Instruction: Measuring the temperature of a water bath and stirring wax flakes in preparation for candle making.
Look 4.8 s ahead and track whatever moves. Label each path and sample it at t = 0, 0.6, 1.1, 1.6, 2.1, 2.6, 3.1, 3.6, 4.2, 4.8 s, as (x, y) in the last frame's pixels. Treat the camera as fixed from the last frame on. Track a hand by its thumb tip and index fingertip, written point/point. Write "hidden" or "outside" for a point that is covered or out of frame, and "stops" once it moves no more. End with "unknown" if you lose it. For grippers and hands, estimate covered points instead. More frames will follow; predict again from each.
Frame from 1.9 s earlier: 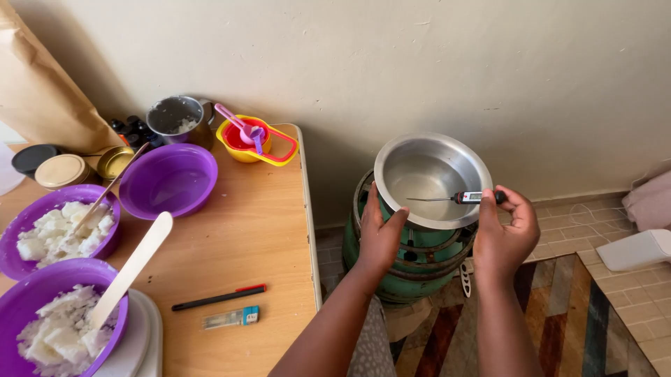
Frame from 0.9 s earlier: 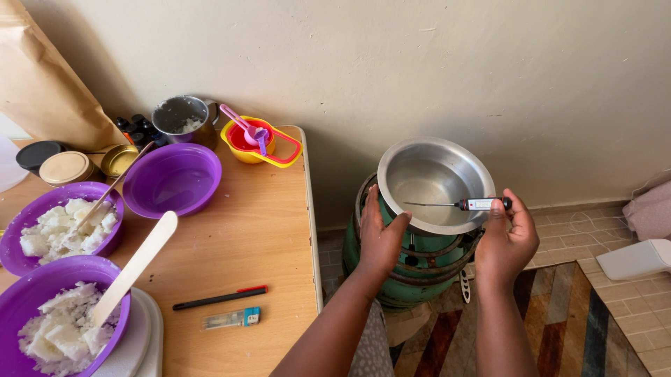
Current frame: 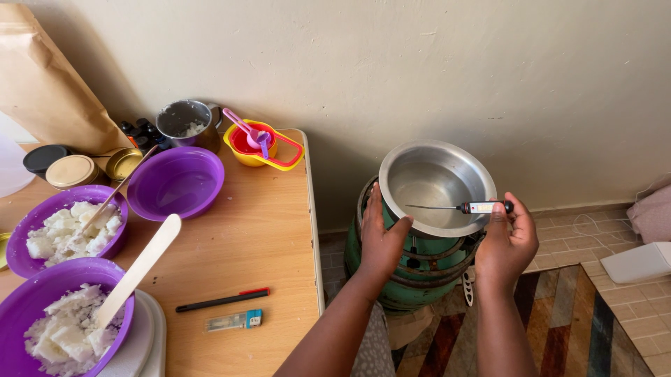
digital probe thermometer: (473, 207) (474, 209) (474, 209) (476, 210) (474, 211) (475, 212) (476, 211) (476, 212) (488, 212) (495, 235)
left hand: (408, 217)/(375, 182) (407, 214)/(374, 180) (405, 213)/(373, 180) (406, 213)/(371, 182) (405, 213)/(373, 180) (405, 213)/(373, 179) (406, 213)/(373, 179) (400, 206)/(369, 181) (391, 204)/(363, 186) (380, 226)/(361, 213)
right hand: (498, 209)/(507, 196) (501, 211)/(510, 199) (502, 211)/(512, 199) (502, 212)/(512, 200) (500, 213)/(511, 202) (504, 213)/(515, 204) (504, 214)/(514, 204) (504, 216)/(514, 205) (517, 218)/(530, 208) (530, 246)/(528, 245)

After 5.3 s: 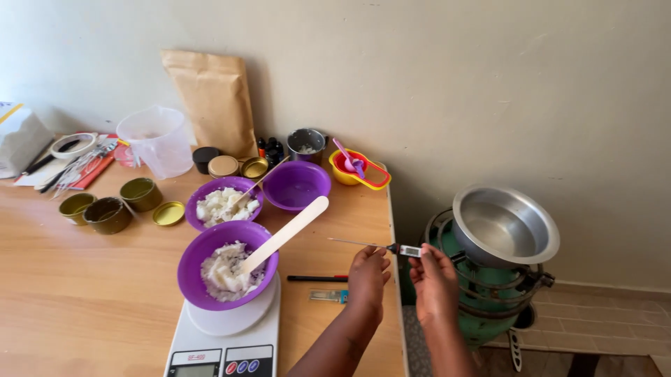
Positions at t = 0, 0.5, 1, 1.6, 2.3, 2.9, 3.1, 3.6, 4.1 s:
digital probe thermometer: (402, 249) (357, 261) (350, 260) (367, 263) (455, 268) (418, 250) (430, 257) (429, 259) (415, 260)
black probe sheath with red clip: (318, 279) (318, 279) (318, 279) (318, 279) (340, 277) (322, 263) (314, 258) (315, 255) (324, 258)
left hand: (381, 252)/(380, 246) (344, 267)/(342, 259) (352, 283)/(356, 273) (346, 251)/(351, 249) (331, 281)/(342, 265) (331, 270)/(339, 259) (321, 260)/(330, 254) (324, 260)/(333, 253) (332, 263)/(342, 257)
right hand: (424, 251)/(425, 246) (367, 267)/(369, 251) (361, 272)/(358, 257) (376, 278)/(377, 266) (480, 273)/(471, 270) (435, 246)/(432, 251) (458, 246)/(450, 258) (456, 247)/(451, 260) (436, 250)/(432, 255)

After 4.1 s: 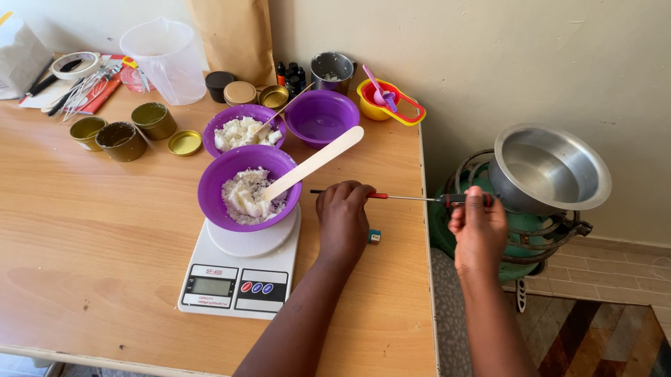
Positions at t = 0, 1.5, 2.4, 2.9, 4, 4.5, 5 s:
digital probe thermometer: (450, 199) hidden hidden hidden (370, 214) stops
black probe sheath with red clip: (349, 194) hidden (332, 179) stops
small gold candle tin: (153, 120) (153, 120) (146, 118) (149, 105) (425, 273) (391, 264) (387, 252)
dark gold tin with wax residue: (121, 140) (121, 140) (133, 144) (138, 136) (390, 309) (363, 294) (358, 305)
small gold candle tin: (88, 132) (88, 132) (96, 125) (101, 110) (375, 254) (350, 248) (347, 255)
left hand: (360, 198)/(371, 193) (75, 149)/(81, 156) (110, 147)/(108, 135) (113, 126)/(118, 123) (378, 285)/(373, 294) (347, 280)/(348, 283) (344, 282)/(346, 285)
right hand: (476, 189)/(469, 195) (264, 123)/(261, 121) (156, 130)/(154, 127) (154, 119)/(157, 126) (421, 304)/(418, 294) (397, 290)/(387, 290) (389, 278)/(382, 270)

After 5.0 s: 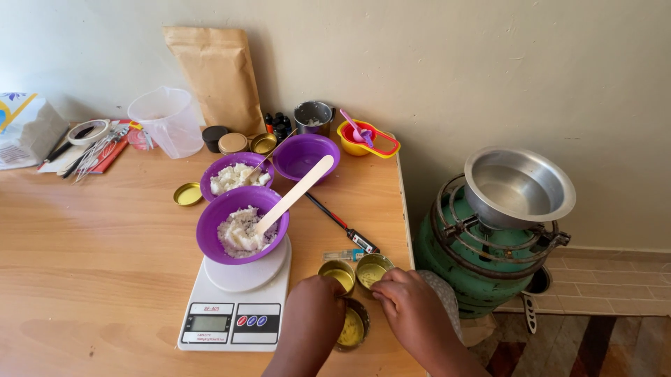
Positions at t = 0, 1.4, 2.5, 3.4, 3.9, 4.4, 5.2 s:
small gold candle tin: (373, 271) (483, 235) (507, 180) (500, 185) (505, 183) (511, 188) (503, 186)
dark gold tin with wax residue: (351, 326) (335, 308) stops
small gold candle tin: (337, 278) (324, 271) stops
left hand: (335, 303)/(338, 306) (473, 247)/(481, 238) (464, 213)/(463, 203) (464, 212)/(467, 203) (465, 213)/(468, 205) stops
right hand: (377, 295)/(370, 289) (496, 263)/(481, 253) (518, 189)/(515, 187) (509, 202)/(507, 205) (505, 187)/(503, 189) (526, 195)/(522, 187) (526, 195)/(515, 190)

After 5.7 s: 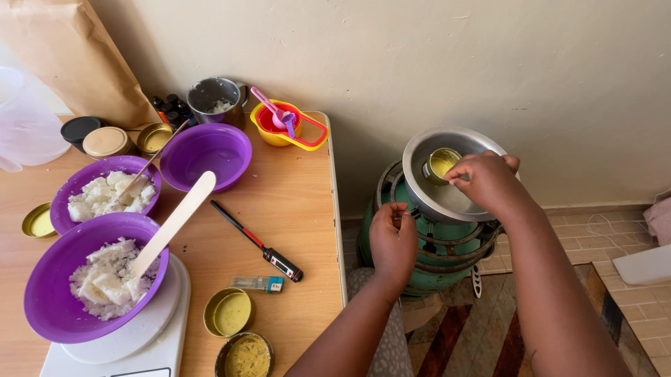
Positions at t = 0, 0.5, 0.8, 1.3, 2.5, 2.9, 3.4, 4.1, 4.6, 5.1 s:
dark gold tin with wax residue: (244, 357) (244, 357) (244, 357) (241, 354) (485, 176) (475, 174) (475, 177) (475, 173) stops
small gold candle tin: (229, 312) (229, 312) (229, 312) (229, 312) (288, 282) (383, 243) (406, 179) (465, 178) (448, 187) (443, 186)
left hand: (403, 216)/(407, 208) (402, 220)/(406, 211) (441, 286)/(438, 294) outside (288, 316)/(295, 313) (378, 267)/(385, 273) (408, 202)/(412, 195) (427, 211)/(423, 188) (389, 247)/(389, 235) (391, 251)/(392, 239)
right hand: (453, 182)/(449, 181) (454, 170)/(447, 157) (423, 205)/(414, 191) outside (492, 185)/(489, 187) (483, 181)/(476, 188) (481, 182)/(480, 173) (484, 188)/(477, 190) (465, 195)/(456, 198) (458, 196)/(448, 203)

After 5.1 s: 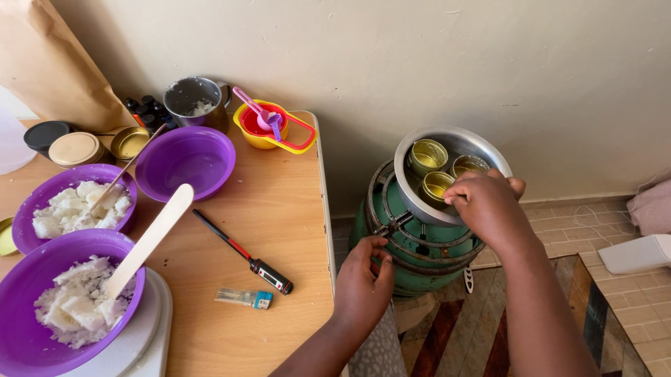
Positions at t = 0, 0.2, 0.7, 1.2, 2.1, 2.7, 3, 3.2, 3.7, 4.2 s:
digital probe thermometer: (263, 270) (263, 270) (263, 270) (263, 270) (263, 270) (263, 269) (270, 269) (288, 248) (449, 253) (540, 247)
black probe sheath with red clip: (222, 235) (222, 235) (222, 235) (222, 235) (222, 235) (222, 235) (224, 238) (239, 216) (384, 224) (276, 200)
left hand: (386, 257)/(386, 244) (387, 258)/(387, 244) (397, 262)/(393, 255) (366, 234)/(386, 227) (349, 231)/(402, 220) (358, 241)/(383, 243) (365, 240)/(388, 243) (339, 243)/(380, 236) (355, 211)/(381, 211) (266, 200)/(279, 191)
right hand: (453, 198)/(442, 205) (453, 198)/(444, 180) (503, 225)/(508, 221) (395, 267)/(382, 248) (378, 271)/(375, 240) (273, 280)/(286, 269) (280, 280)/(291, 281) (308, 260)/(314, 267) (476, 259)/(464, 259) (577, 256)/(578, 254)

